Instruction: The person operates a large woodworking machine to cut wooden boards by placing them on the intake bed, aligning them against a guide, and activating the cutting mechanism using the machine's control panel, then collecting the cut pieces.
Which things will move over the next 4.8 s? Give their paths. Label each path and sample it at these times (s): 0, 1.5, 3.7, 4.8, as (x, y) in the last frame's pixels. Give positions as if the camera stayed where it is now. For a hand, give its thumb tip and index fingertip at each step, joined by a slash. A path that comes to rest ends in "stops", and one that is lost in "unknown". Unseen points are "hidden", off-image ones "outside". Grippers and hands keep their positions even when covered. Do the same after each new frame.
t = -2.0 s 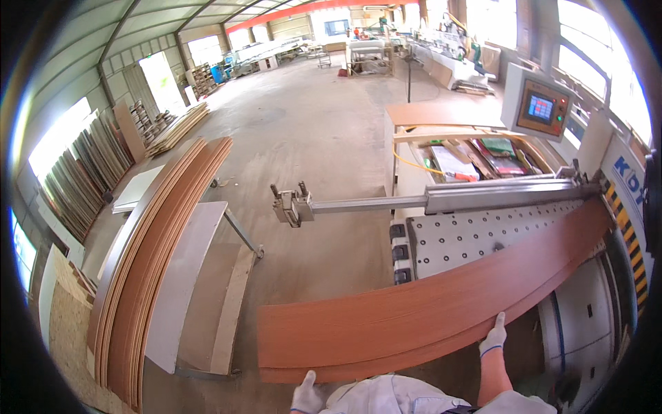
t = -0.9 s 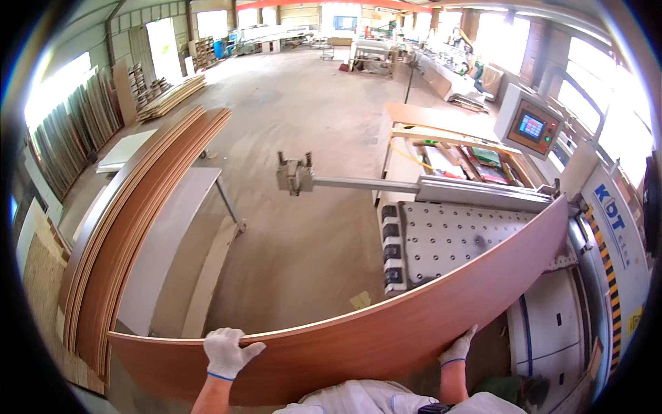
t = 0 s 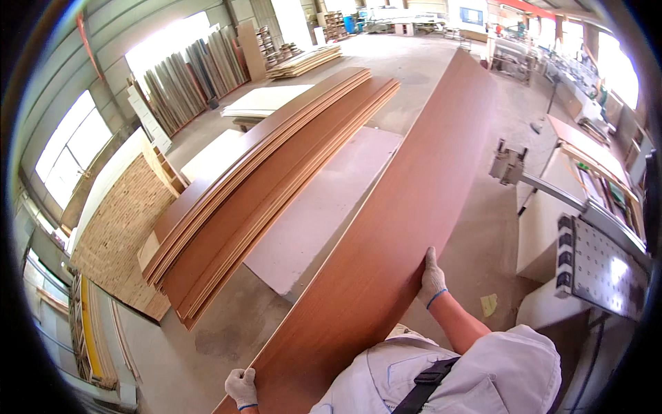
long reddish-brown boards: (383, 243) (284, 249) (350, 199) (350, 199)
long reddish-brown boards with pale end patch: (264, 191) (264, 191) (238, 208) (389, 204)
left hand: (252, 367)/(246, 376) (233, 363)/(216, 374) (205, 335)/(204, 337) (367, 206)/(366, 209)
right hand: (431, 248)/(415, 253) (330, 263)/(344, 256) (212, 321)/(217, 321) (456, 379)/(457, 376)

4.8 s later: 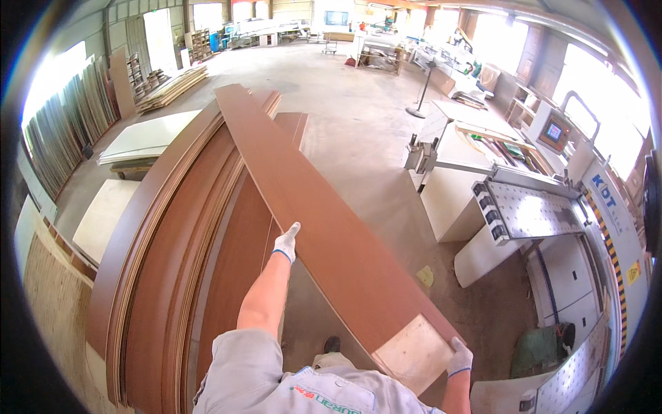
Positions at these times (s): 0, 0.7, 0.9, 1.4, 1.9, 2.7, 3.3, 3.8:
long reddish-brown boards with pale end patch: (316, 217) (391, 250) (411, 252) (403, 227) (345, 216) (422, 248) (488, 228) (511, 222)
left hand: (297, 226)/(295, 229) (376, 254)/(369, 254) (407, 262)/(398, 264) (441, 241)/(438, 243) (296, 204)/(296, 205) (331, 230)/(333, 234) (443, 258)/(447, 263) (503, 245)/(502, 250)
right hand: (454, 338)/(452, 336) (518, 296)/(518, 299) (533, 276)/(534, 278) (513, 223)/(519, 222) (429, 209)/(434, 196) (407, 193)/(416, 203) (514, 214)/(523, 214) (534, 219)/(542, 221)

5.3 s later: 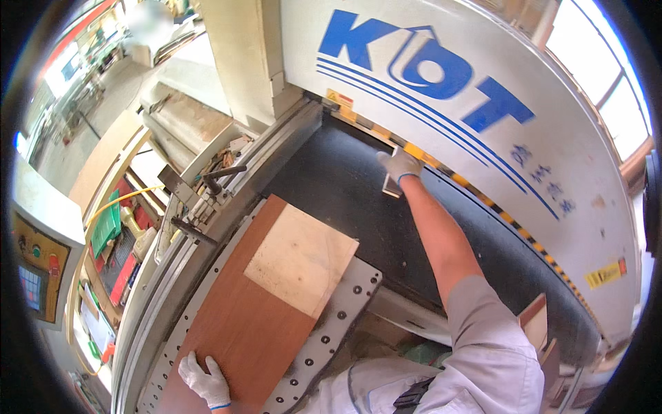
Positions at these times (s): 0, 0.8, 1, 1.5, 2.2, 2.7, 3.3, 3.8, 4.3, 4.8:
long reddish-brown boards with pale end patch: (233, 352) (220, 371) (201, 398) outside outside outside outside outside outside outside
narrow wood offcut strip: (394, 176) (497, 229) (496, 246) stops
left hand: (208, 360)/(191, 354) (218, 345)/(200, 340) (282, 380)/(256, 365) outside unknown
right hand: (380, 156)/(400, 148) (493, 250)/(507, 233) (387, 291)/(398, 265) (180, 397)/(164, 376) outside outside outside outside/(205, 410) (183, 399)/(195, 390) (195, 377)/(211, 365)

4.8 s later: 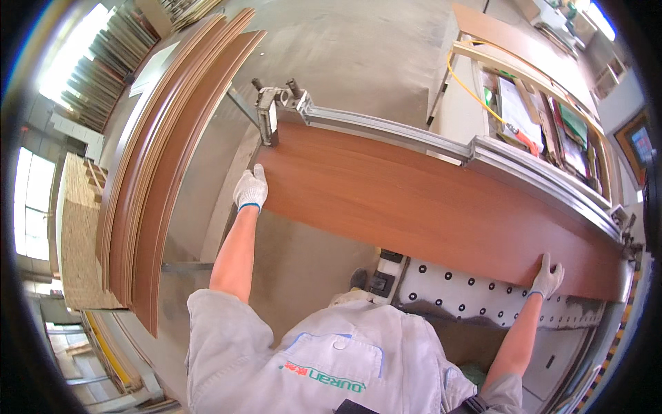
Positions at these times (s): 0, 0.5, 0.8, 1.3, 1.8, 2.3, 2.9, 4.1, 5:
long reddish-brown boards with pale end patch: (424, 207) (423, 206) (484, 223) (537, 234) (557, 243) (563, 254) (557, 225) (573, 249) (581, 248)
narrow wood offcut strip: (584, 373) (584, 373) (584, 373) (584, 373) (584, 373) (584, 373) (584, 373) (610, 307) (611, 294)
left hand: (257, 164)/(251, 176) (261, 166)/(255, 180) (274, 168)/(269, 169) (319, 204)/(315, 201) (330, 185)/(324, 183) (410, 185)/(391, 180) (517, 254)/(515, 237) (553, 281)/(569, 262) (561, 281)/(571, 264)
right hand: (545, 255)/(557, 266) (547, 255)/(560, 265) (544, 259)/(551, 265) (550, 267)/(558, 285) (545, 270)/(556, 284) (546, 274)/(556, 285) (579, 296)/(586, 294) (601, 303)/(605, 304) (576, 376)/(573, 384)

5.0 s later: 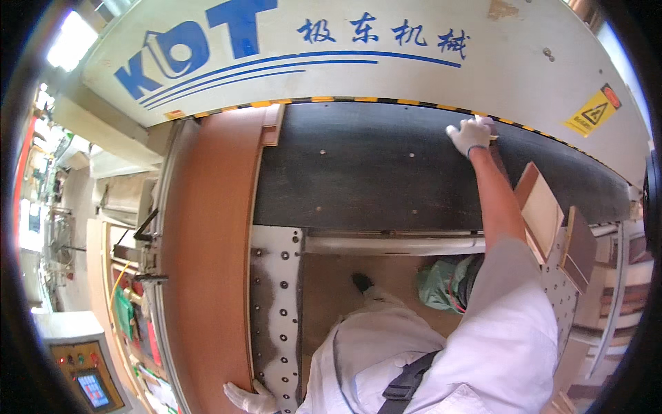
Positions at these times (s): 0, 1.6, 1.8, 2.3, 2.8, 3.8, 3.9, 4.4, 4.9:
long reddish-brown boards with pale end patch: (212, 321) (206, 327) (217, 312) (216, 315) (228, 374) (224, 392) (227, 378) (222, 389) (223, 388)
small wood offcut block: (486, 129) (423, 159) stops
left hand: (254, 380)/(230, 385) (106, 342)/(98, 351) (101, 347)/(87, 355) (148, 362)/(126, 358) (269, 392)/(234, 386) (264, 384)/(237, 396) unknown
right hand: (448, 131)/(464, 125) (251, 260)/(247, 214) (251, 262)/(251, 206) (254, 256)/(255, 203) (267, 240)/(255, 202) (258, 239)/(252, 199) (259, 239)/(253, 197) unknown

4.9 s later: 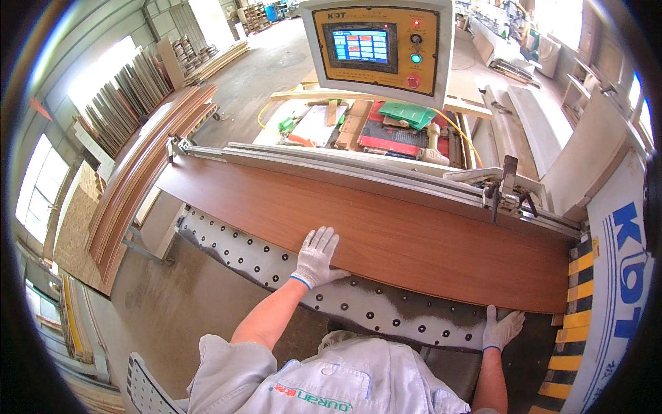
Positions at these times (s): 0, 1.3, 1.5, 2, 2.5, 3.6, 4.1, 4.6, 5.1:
long reddish-brown boards with pale end patch: (348, 223) (284, 208) (269, 205) (248, 195) (240, 193) (242, 211) (218, 265) (193, 270) (150, 274)
left hand: (345, 274)/(335, 236) (231, 317)/(219, 304) (214, 329)/(203, 320) (182, 262)/(175, 252) (209, 193)/(208, 179) (212, 175)/(213, 172) (187, 224)/(186, 225) (162, 240)/(160, 237) (128, 256)/(124, 251)
right hand: (491, 307)/(523, 307) (322, 252)/(353, 231) (286, 239)/(312, 217) (274, 240)/(291, 216) (280, 248)/(294, 229) (235, 250)/(250, 258) (241, 300)/(251, 296) (237, 321)/(249, 306) (208, 314)/(207, 308)

